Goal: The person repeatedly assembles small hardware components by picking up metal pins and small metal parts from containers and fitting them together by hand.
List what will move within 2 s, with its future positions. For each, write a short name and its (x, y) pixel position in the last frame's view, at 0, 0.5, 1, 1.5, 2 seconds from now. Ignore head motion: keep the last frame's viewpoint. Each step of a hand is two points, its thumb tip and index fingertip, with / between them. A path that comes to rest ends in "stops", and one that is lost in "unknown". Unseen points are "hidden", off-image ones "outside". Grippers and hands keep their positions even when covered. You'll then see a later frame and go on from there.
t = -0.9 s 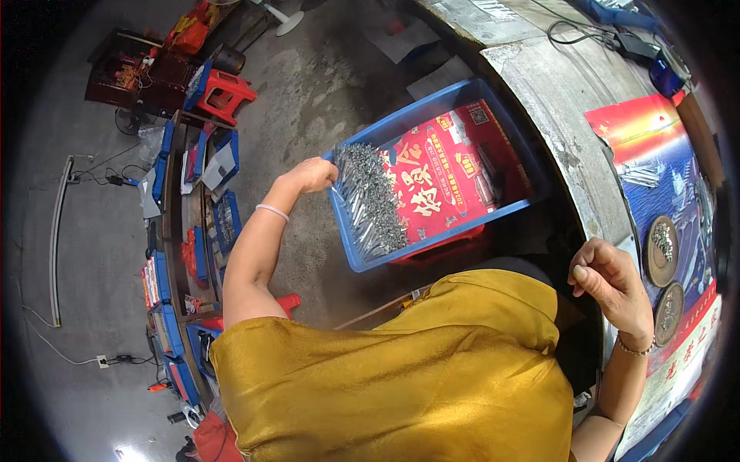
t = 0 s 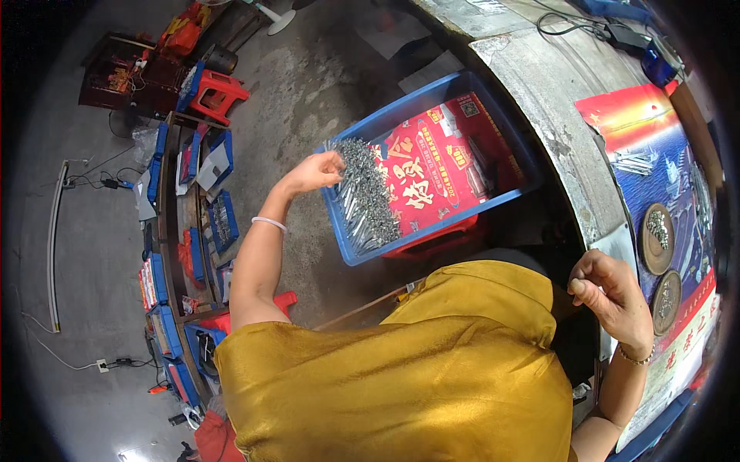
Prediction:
left hand: (338, 180)/(341, 172) (339, 182)/(341, 173) (483, 174)/(486, 171) (587, 226)/(598, 227) (609, 144)/(618, 142)
right hand: (574, 284)/(581, 286) (568, 283)/(574, 282) (582, 327)/(593, 321) (605, 349)/(610, 349) (605, 332)/(609, 338)

